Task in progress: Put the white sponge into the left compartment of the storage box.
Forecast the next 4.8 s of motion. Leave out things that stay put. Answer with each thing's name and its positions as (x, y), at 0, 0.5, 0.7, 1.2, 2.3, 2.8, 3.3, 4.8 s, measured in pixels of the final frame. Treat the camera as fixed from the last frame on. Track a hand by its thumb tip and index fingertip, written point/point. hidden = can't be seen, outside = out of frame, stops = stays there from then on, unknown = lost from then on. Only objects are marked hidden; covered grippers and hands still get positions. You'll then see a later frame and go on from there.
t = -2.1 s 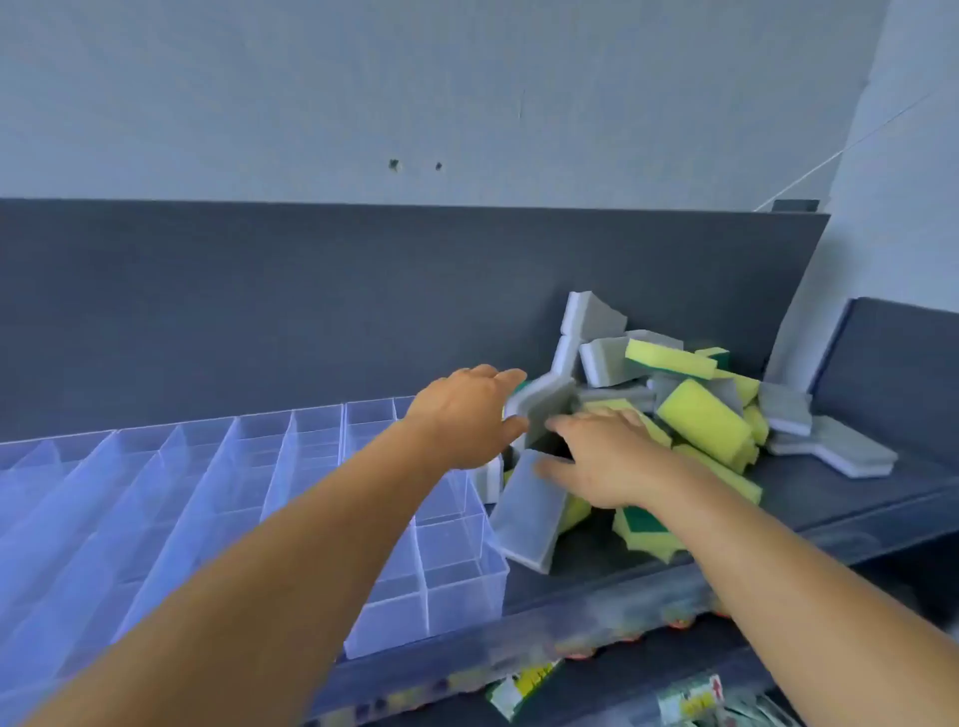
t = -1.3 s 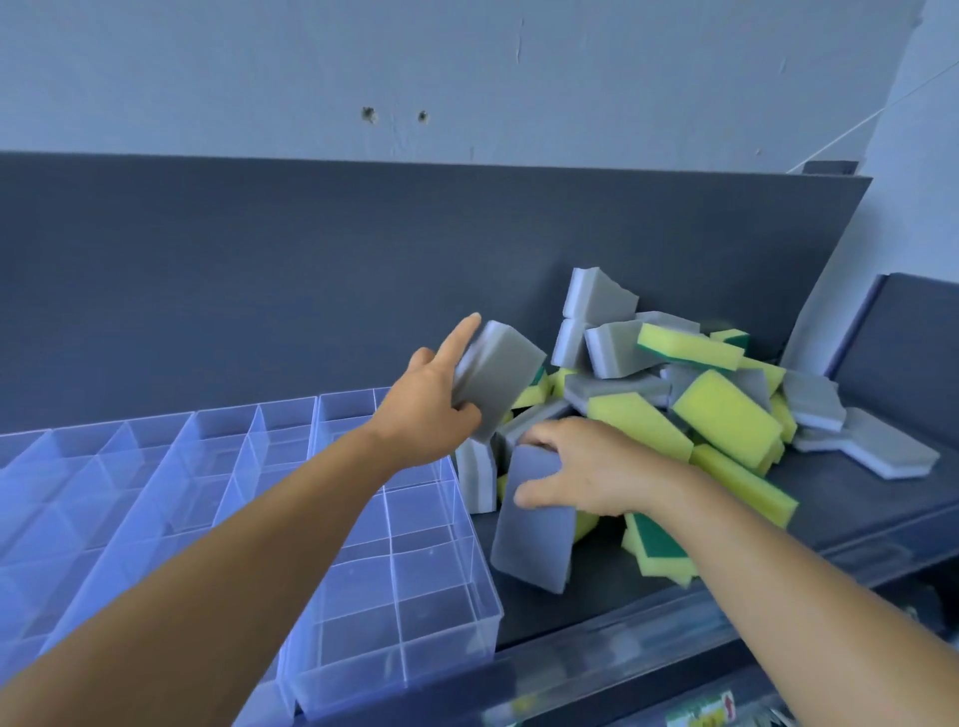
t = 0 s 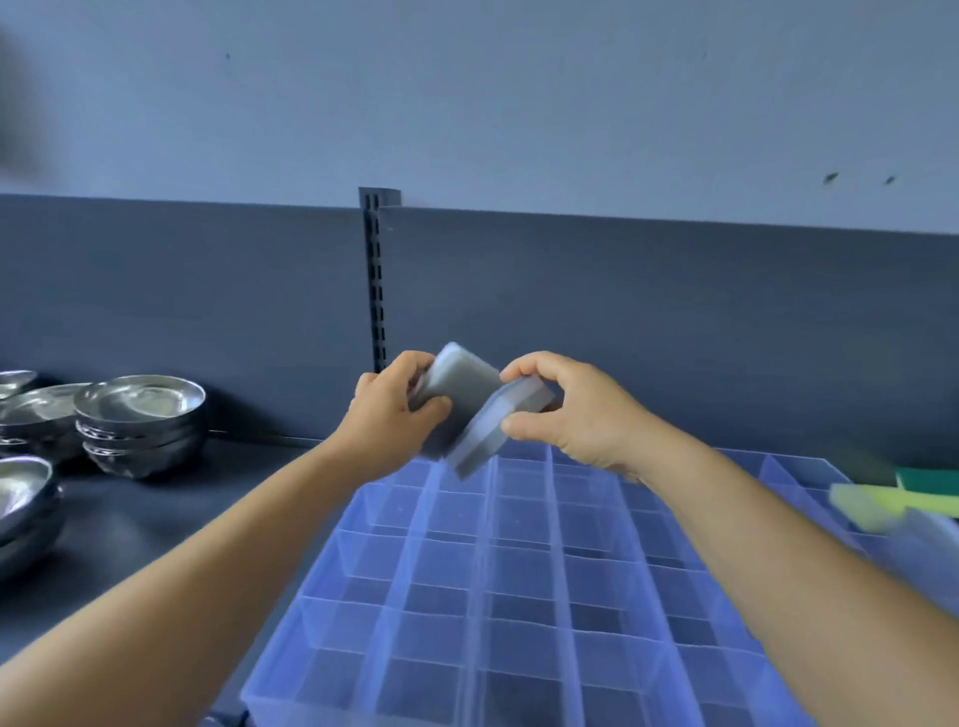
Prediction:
white-grey sponge: (457, 393) (393, 393) (408, 394) (418, 415) stops
white-grey sponge: (498, 424) (470, 388) (471, 401) (464, 411) stops
white-grey sponge: outside outside outside outside outside outside outside (747, 412)
white-grey sponge: outside outside outside outside outside outside outside (801, 417)
left hand: (442, 397)/(445, 372) (379, 393)/(387, 344) (393, 393)/(406, 349) (396, 415)/(421, 379) (576, 441)/(589, 379) (876, 501)/(872, 432) (951, 533)/outside (684, 407)/(692, 407)
right hand: (501, 423)/(497, 382) (477, 365)/(478, 351) (474, 376)/(475, 365) (466, 385)/(468, 373) (617, 458)/(635, 403) (911, 530)/(914, 463) outside (793, 406)/(828, 417)

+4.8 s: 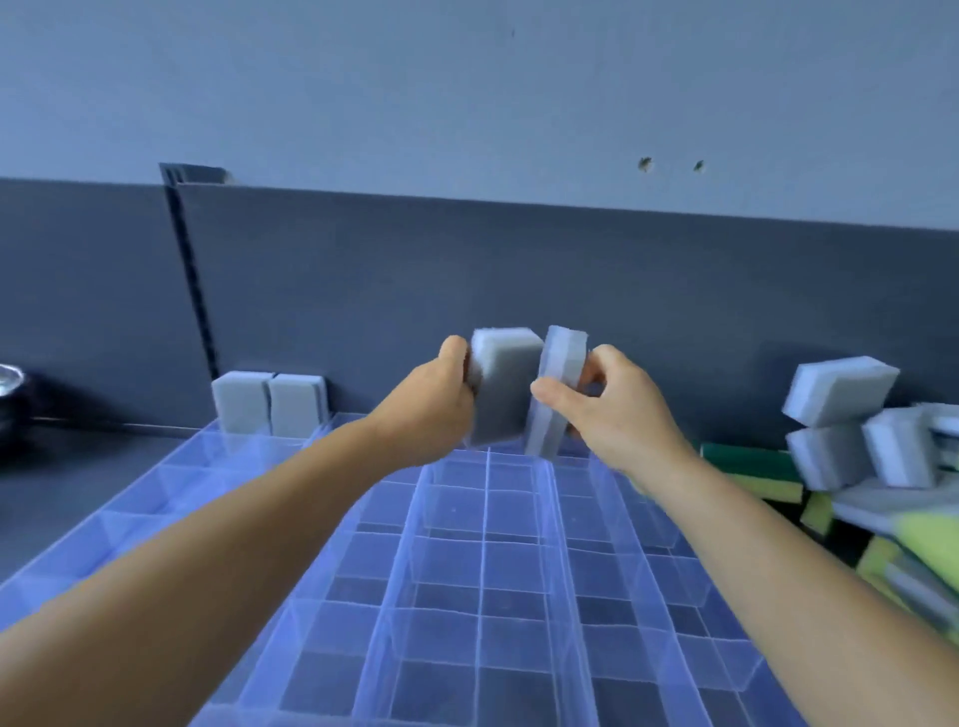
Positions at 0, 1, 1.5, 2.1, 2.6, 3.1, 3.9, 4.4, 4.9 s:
white-grey sponge: (502, 385) (161, 400) (184, 422) stops
white-grey sponge: (556, 390) (245, 393) (254, 423) (269, 428) stops
white-grey sponge: (839, 390) (839, 390) (839, 390) (839, 390) (839, 390) (839, 390) (848, 383) (743, 357) (440, 351)
white-grey sponge: (901, 447) (901, 447) (901, 447) (901, 447) (901, 447) (901, 447) (887, 433) (808, 377) (508, 374)
left hand: (455, 382)/(458, 381) (181, 389)/(187, 354) (197, 409)/(221, 379) (213, 417)/(233, 375) (412, 437)/(433, 378) (665, 460)/(670, 399) (814, 404)/(795, 388) (705, 366)/(714, 334) (398, 373)/(405, 342)
right hand: (532, 378)/(571, 388) (271, 377)/(270, 351) (263, 403)/(271, 373) (253, 427)/(291, 384) (447, 457)/(483, 394) (707, 467)/(720, 410) (861, 450)/(882, 427) (819, 373)/(785, 368) (517, 381)/(509, 349)

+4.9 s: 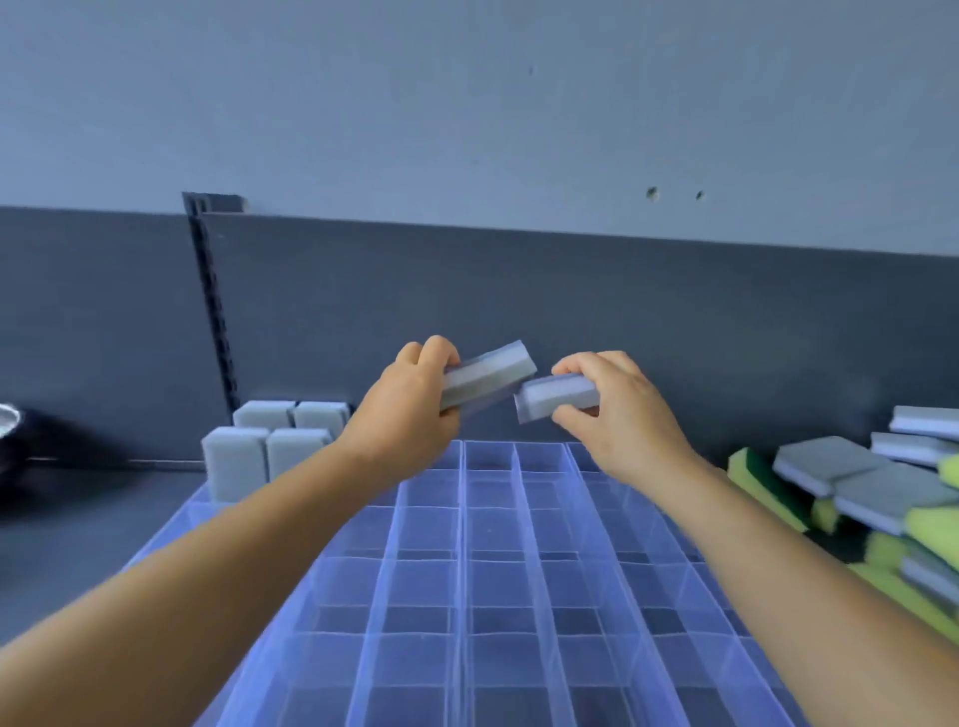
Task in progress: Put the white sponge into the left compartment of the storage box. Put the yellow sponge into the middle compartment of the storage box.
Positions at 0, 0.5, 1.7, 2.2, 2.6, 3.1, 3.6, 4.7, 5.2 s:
white-grey sponge: (485, 376) (228, 437) (211, 514) (189, 487) stops
white-grey sponge: (556, 397) (331, 427) (265, 510) (270, 507) stops
yellow sponge with green pad: (907, 597) (907, 597) (907, 597) (907, 597) (907, 597) (907, 597) (924, 620) (722, 464) (456, 409)
yellow sponge with green pad: outside outside outside outside outside outside outside (789, 459) (515, 415)
left hand: (446, 400)/(451, 369) (177, 434)/(179, 398) (203, 489)/(217, 469) (320, 492)/(328, 435) (544, 521)/(544, 455) (887, 576)/(853, 499) (955, 651)/(859, 563) (718, 440)/(716, 410) (447, 392)/(462, 356)
right hand: (563, 403)/(553, 373) (341, 399)/(341, 373) (259, 485)/(273, 456) (342, 501)/(382, 432) (584, 540)/(610, 465) (929, 568)/(923, 500) outside (749, 473)/(786, 388) (517, 399)/(514, 359)

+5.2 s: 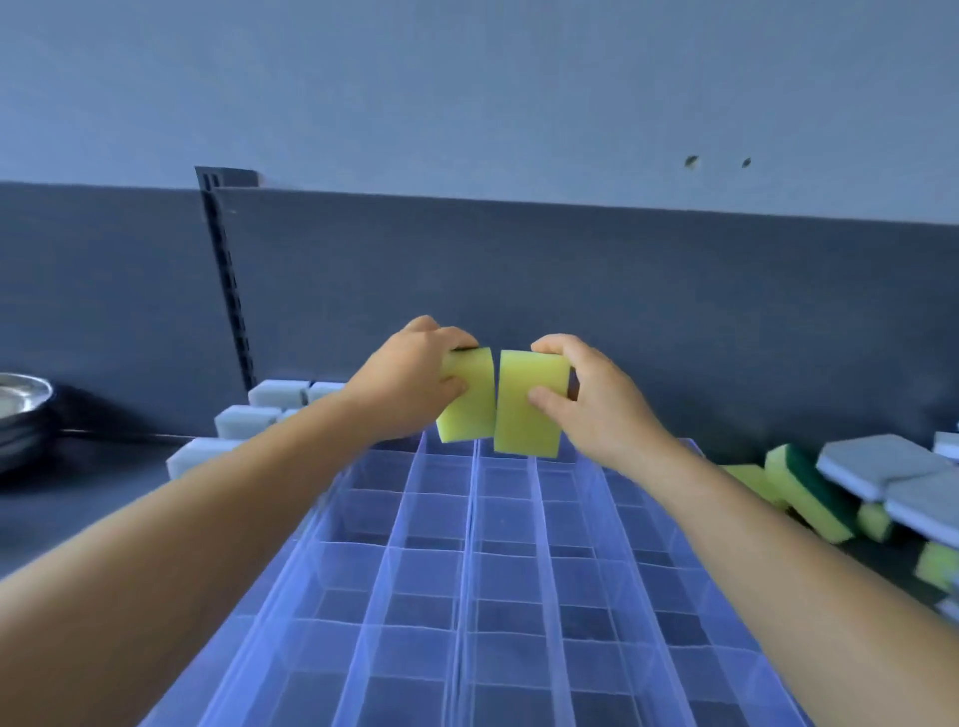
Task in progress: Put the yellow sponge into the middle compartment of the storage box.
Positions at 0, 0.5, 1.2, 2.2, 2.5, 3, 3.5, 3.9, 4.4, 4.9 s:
yellow sponge with green pad: (468, 394) (393, 414) (403, 421) stops
yellow sponge with green pad: (530, 402) (442, 409) (445, 421) stops
yellow sponge with green pad: (754, 483) (754, 483) (754, 483) (754, 483) (759, 490) (765, 471) (756, 416) (589, 413) (394, 421) (380, 449)
yellow sponge with green pad: (811, 492) (811, 492) (811, 492) (811, 492) (793, 477) (816, 461) (824, 413) (665, 393) (472, 413) (443, 451)
left hand: (459, 376)/(476, 338) (381, 396)/(404, 370) (429, 408)/(428, 385) (765, 487)/(739, 445) (758, 505)/(734, 463) (759, 489)/(735, 455) (762, 446)/(740, 383) (588, 386)/(605, 343) (394, 399)/(407, 358) (377, 432)/(394, 399)
right hand: (532, 385)/(531, 342) (449, 395)/(448, 368) (456, 408)/(468, 378) (792, 485)/(784, 432) (783, 488)/(780, 451) (816, 466)/(826, 434) (846, 397)/(831, 357) (691, 368)/(671, 334) (502, 388)/(477, 359) (470, 426)/(439, 407)

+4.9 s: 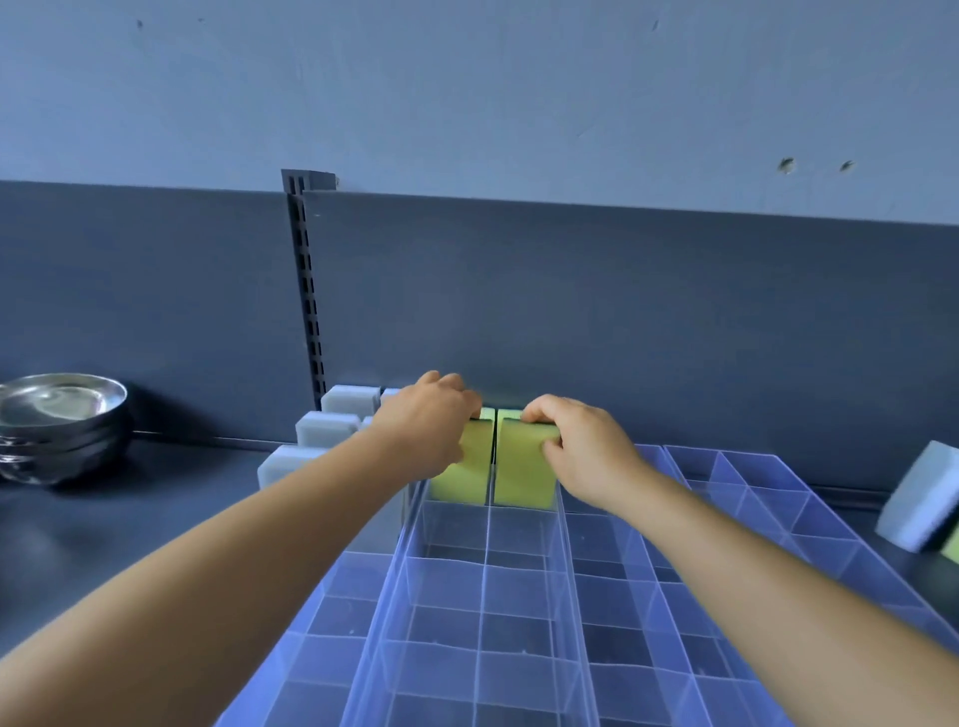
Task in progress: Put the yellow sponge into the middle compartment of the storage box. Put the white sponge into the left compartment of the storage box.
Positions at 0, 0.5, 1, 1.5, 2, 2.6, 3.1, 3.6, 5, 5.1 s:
white-grey sponge: (920, 495) (920, 495) (920, 495) (920, 495) (874, 489) (869, 472) (773, 414) (578, 452) (261, 559) (257, 563)
white-grey sponge: outside outside outside outside outside outside (879, 413) (647, 449) (339, 560) (344, 557)
left hand: (460, 442)/(473, 408) (490, 467)/(485, 418) (707, 466)/(684, 408) (931, 497)/(916, 421) outside (936, 448)/outside (804, 418)/(857, 375) (608, 477)/(602, 409) (256, 543)/(258, 520) (259, 545)/(262, 520)
right hand: (557, 438)/(522, 417) (550, 457)/(536, 408) (732, 472)/(739, 400) outside outside outside outside/(956, 338) (691, 433)/(645, 398) (330, 517)/(352, 535) (324, 533)/(349, 539)

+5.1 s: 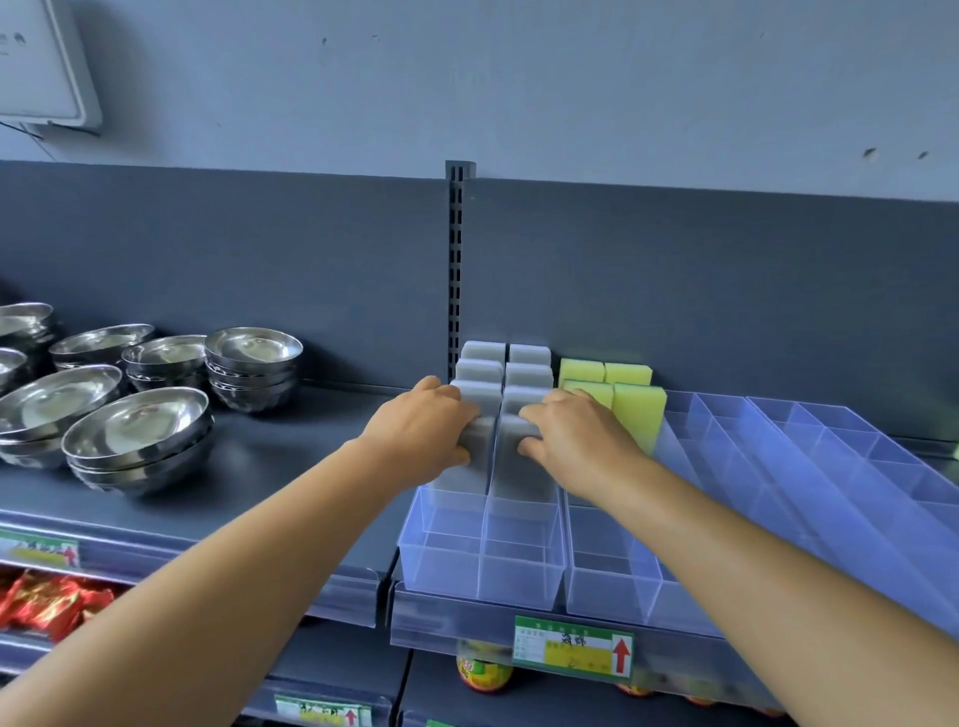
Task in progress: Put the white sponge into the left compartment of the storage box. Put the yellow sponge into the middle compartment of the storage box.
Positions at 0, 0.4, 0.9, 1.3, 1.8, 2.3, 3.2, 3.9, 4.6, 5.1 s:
yellow sponge with green pad: outside outside outside outside outside outside outside (952, 449) (608, 410) (592, 444)
yellow sponge with green pad: outside outside outside outside outside outside outside outside (675, 414) (641, 441)
left hand: (468, 442)/(463, 427) (511, 437)/(495, 397) (760, 477)/(737, 412) outside outside outside outside (950, 424)/(935, 391) (599, 388)/(606, 369) (585, 418)/(581, 404)
right hand: (517, 434)/(542, 436) (530, 436)/(552, 396) (780, 475)/(793, 427) outside outside outside outside outside (697, 395)/(681, 367) (648, 417)/(640, 394)

